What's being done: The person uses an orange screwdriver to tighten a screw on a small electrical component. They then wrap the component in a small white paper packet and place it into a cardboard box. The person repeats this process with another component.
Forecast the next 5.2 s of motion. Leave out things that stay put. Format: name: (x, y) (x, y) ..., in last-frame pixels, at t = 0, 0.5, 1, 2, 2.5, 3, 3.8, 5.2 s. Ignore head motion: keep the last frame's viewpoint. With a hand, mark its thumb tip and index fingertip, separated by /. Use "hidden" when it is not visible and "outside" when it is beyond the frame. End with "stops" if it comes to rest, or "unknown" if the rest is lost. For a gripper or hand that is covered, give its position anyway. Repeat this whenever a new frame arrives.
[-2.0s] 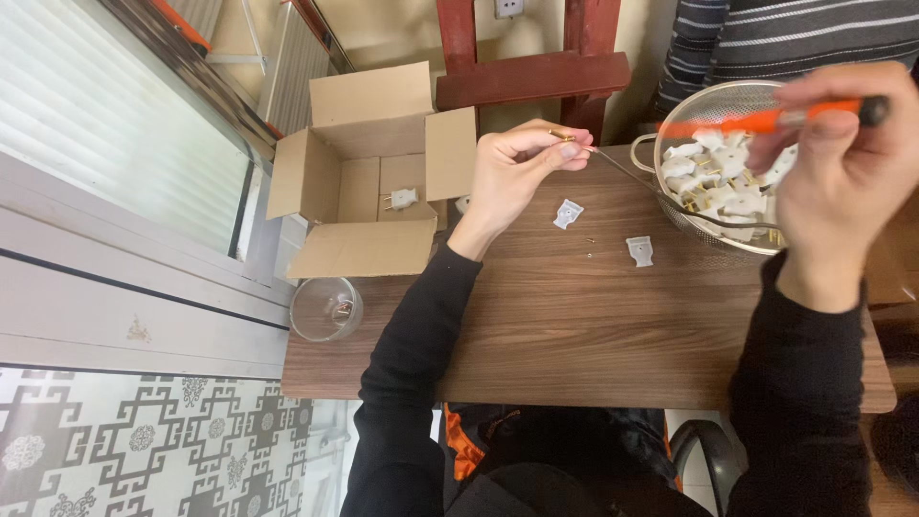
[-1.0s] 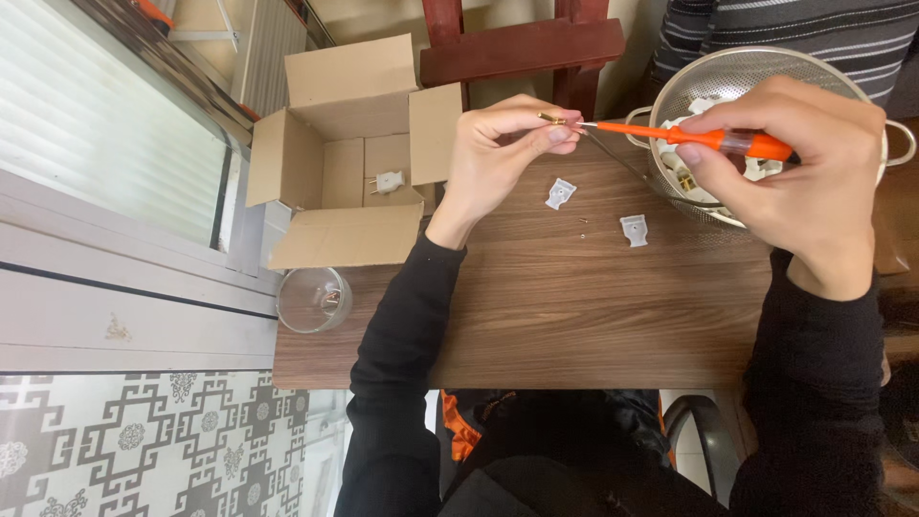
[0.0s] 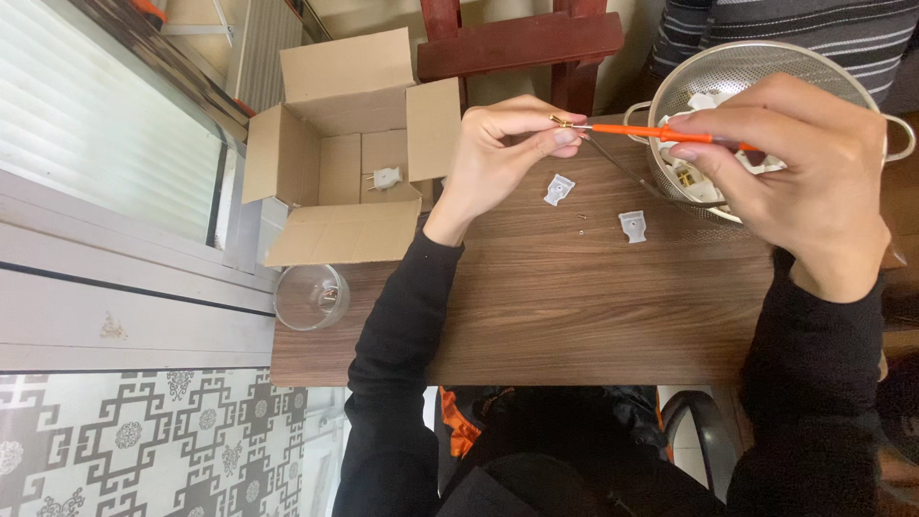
orange screwdriver: (675, 135) (669, 144) (690, 140) (687, 144) (682, 137) (670, 124) (678, 141) (692, 124)
left hand: (575, 139)/(581, 132) (582, 149)/(585, 149) (586, 145)/(589, 145) (585, 154)/(587, 151) (581, 151)/(588, 141) stops
right hand: (672, 132)/(674, 125) (678, 136)/(678, 127) (673, 144)/(684, 127) (666, 151)/(685, 148) (664, 144)/(679, 142) (669, 128)/(670, 113) (669, 140)/(682, 139) (681, 115)/(712, 118)

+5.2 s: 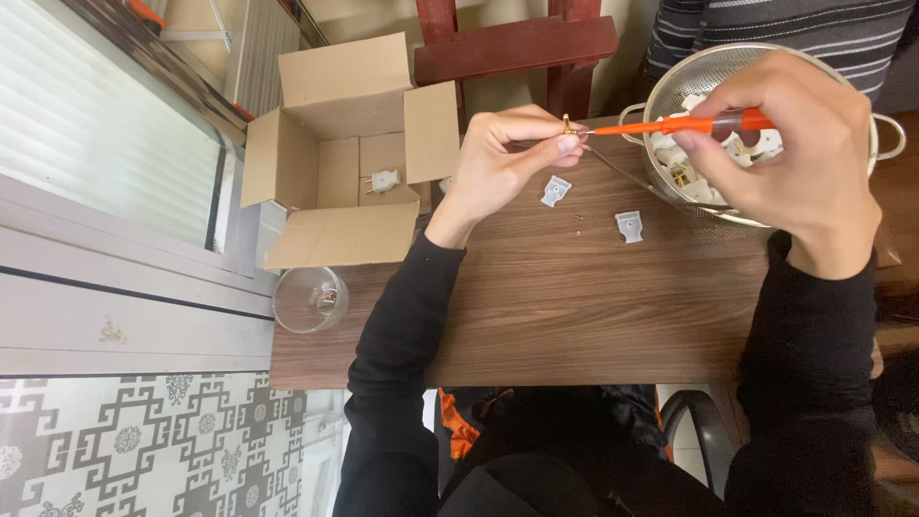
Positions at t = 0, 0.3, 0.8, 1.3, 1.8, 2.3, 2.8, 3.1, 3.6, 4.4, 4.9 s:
orange screwdriver: (686, 124) (686, 131) (686, 121) (687, 132) (696, 127) (651, 32) (600, 104) (601, 102) (593, 98) (719, 52) (662, 116)
dark cable with brass plug pins: (648, 187) (647, 190) (647, 189) (645, 194) (647, 191) (641, 169) (584, 122) (582, 118) (578, 118) (637, 159) (634, 168)
left hand: (576, 145)/(583, 140) (578, 148)/(585, 145) (575, 145)/(583, 141) (576, 150)/(585, 140) (578, 148)/(584, 144) (570, 127)/(580, 113) (565, 114)/(571, 88) (560, 110)/(572, 86) (550, 110)/(559, 83) (516, 88)/(521, 74) (527, 97)/(534, 87)
right hand: (676, 115)/(706, 117) (690, 125)/(702, 122) (687, 120)/(697, 117) (690, 122)/(704, 121) (676, 119)/(715, 117) (670, 78)/(625, 76) (591, 129)/(581, 126) (595, 121)/(587, 124) (585, 122)/(580, 119) (737, 53)/(727, 38) (661, 108)/(672, 109)

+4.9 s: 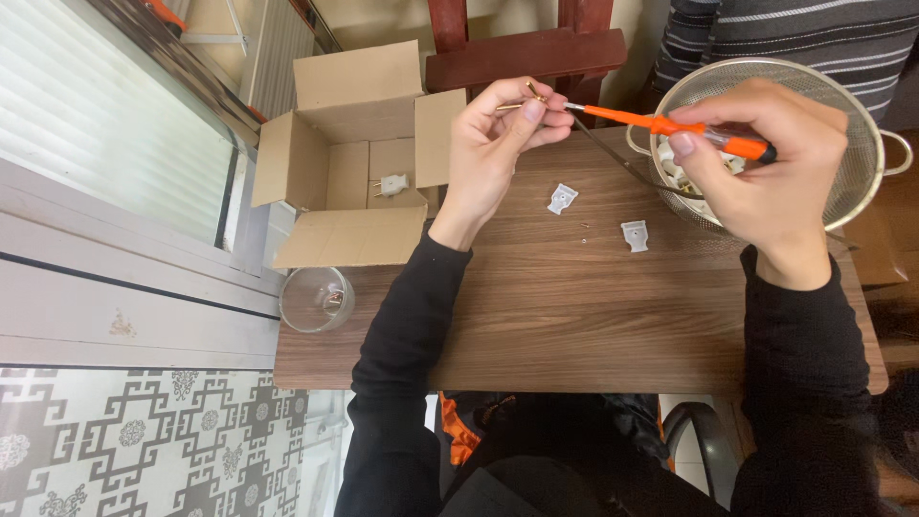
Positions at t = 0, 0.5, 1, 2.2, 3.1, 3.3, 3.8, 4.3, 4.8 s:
orange screwdriver: (672, 128) (657, 128) (642, 126) (660, 132) (646, 125) (642, 126) (645, 128) (649, 117) (648, 116)
dark cable with brass plug pins: (643, 178) (642, 182) (639, 191) (640, 193) (634, 176) (629, 171) (633, 183) (621, 175) (621, 174)
left hand: (539, 106)/(547, 96) (546, 111)/(558, 106) (549, 114)/(558, 106) (559, 119)/(569, 109) (546, 113)/(553, 97) (544, 108)/(552, 94) (552, 114)/(560, 98) stops
right hand: (671, 120)/(682, 121) (657, 123)/(664, 125) (657, 124)/(653, 126) (668, 126)/(659, 132) (636, 138)/(678, 120) (637, 141)/(665, 110) (642, 126)/(669, 128) (652, 114)/(669, 114) (650, 113)/(668, 114)

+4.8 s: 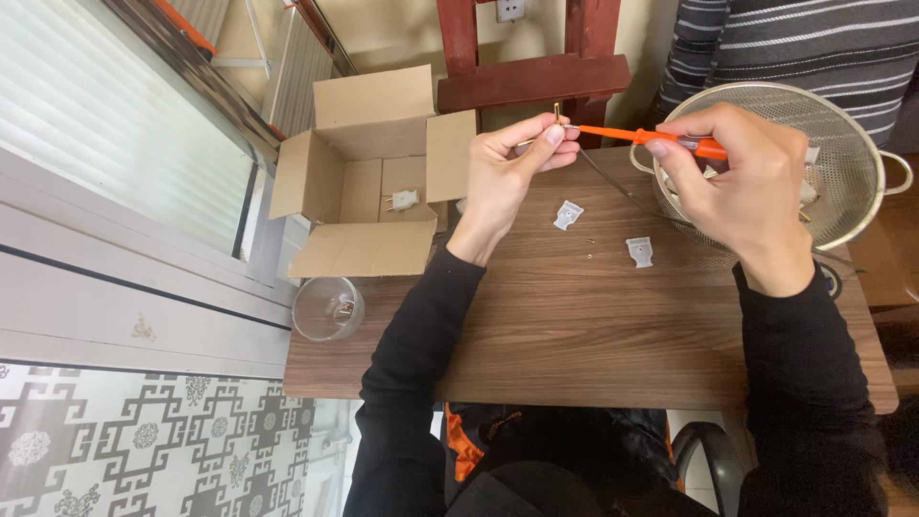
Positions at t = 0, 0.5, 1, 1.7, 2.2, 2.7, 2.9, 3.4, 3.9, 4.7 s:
orange screwdriver: (649, 136) (648, 138) (649, 138) (649, 139) (653, 119) (632, 164) (642, 162) (649, 167) (641, 167) (631, 171)
dark cable with brass plug pins: (625, 191) (626, 192) (627, 191) (637, 196) (635, 193) (594, 156) (600, 155) (605, 159) (600, 165) (592, 168)
left hand: (560, 134)/(567, 119) (559, 133)/(566, 119) (559, 132)/(566, 118) (558, 130)/(567, 118) (568, 137)/(576, 128) (588, 158)/(591, 128) (589, 161)/(592, 124) (581, 154)/(584, 121) (583, 152)/(582, 102) (582, 150)/(577, 118)
right hand: (652, 133)/(668, 135) (645, 136)/(667, 136) (642, 137)/(666, 136) (642, 148)/(654, 134) (619, 150)/(624, 138) (593, 165)/(594, 154) (603, 162)/(605, 151) (607, 166)/(609, 165) (602, 167)/(601, 172) (602, 180)/(596, 170)

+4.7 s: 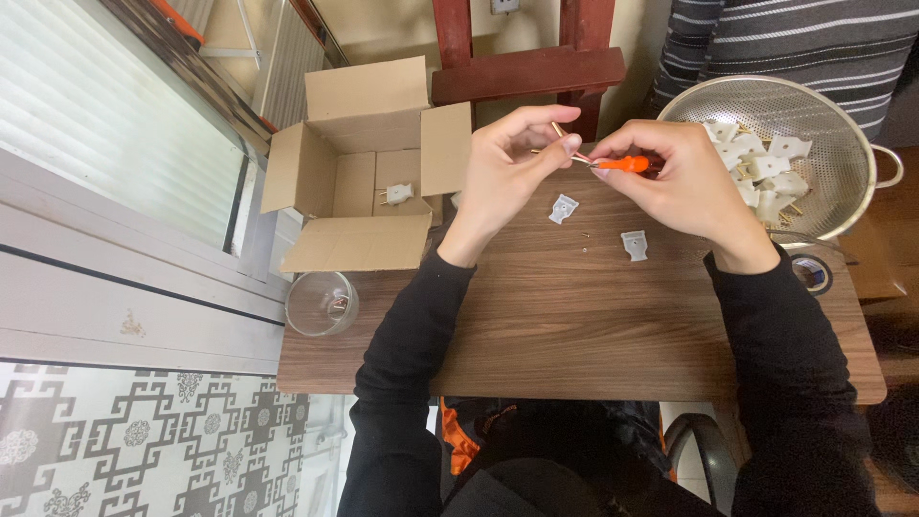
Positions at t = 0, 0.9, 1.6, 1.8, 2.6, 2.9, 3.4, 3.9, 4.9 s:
orange screwdriver: (627, 164) (627, 165) (636, 159) (636, 160) (653, 166) (649, 167) (634, 166) (633, 166) (573, 306)
dark cable with brass plug pins: (589, 161) (587, 163) (596, 154) (596, 155) (605, 160) (600, 160) (592, 160) (593, 160) (660, 215)
left hand: (578, 143)/(574, 110) (583, 151)/(580, 126) (583, 157)/(580, 107) (582, 158)/(577, 105) (584, 161)/(586, 116) (581, 154)/(584, 112) (579, 151)/(568, 101) (583, 158)/(577, 95) (547, 164)/(546, 131)
right hand: (598, 173)/(592, 162) (596, 173)/(588, 167) (607, 166)/(600, 158) (607, 166)/(600, 157) (611, 162)/(611, 161) (605, 165)/(603, 162) (597, 168)/(595, 166) (598, 169)/(597, 166) (570, 308)/(579, 298)

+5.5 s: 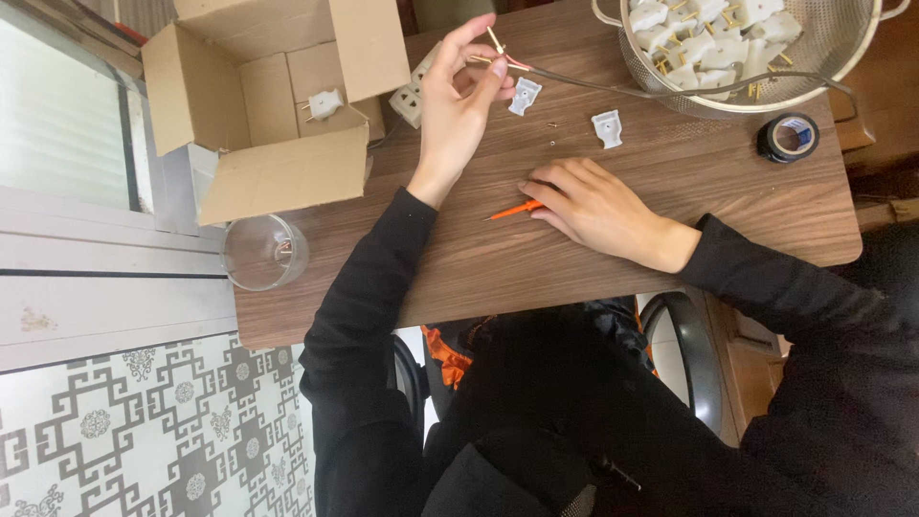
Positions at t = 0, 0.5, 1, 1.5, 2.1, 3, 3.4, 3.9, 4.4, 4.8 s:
dark cable with brass plug pins: (646, 95) (586, 97) (644, 128) (661, 136) (640, 113) (545, 79) (561, 64) (553, 75) (534, 67) (530, 74)
white plastic plug shell half: (524, 96) (524, 96) (524, 96) (524, 96) (527, 93) (529, 90) (535, 99) (516, 109) (506, 123) (487, 102)
left hand: (503, 61)/(493, 18) (550, 95)/(543, 85) (552, 122)/(544, 118) (565, 119)/(562, 117) (548, 86)/(544, 83) (525, 96)/(524, 42) (505, 109)/(536, 92) (520, 121)/(519, 101) (504, 133)/(504, 114) (495, 112)/(485, 79)
right hand: (532, 215)/(525, 187) (575, 103)/(583, 69) (652, 114)/(650, 92) (726, 136)/(716, 123) (692, 140)/(695, 114) (548, 86)/(548, 76) (569, 61)/(567, 60) (560, 74)/(558, 74) (539, 71)/(538, 66) (535, 71)/(536, 76)

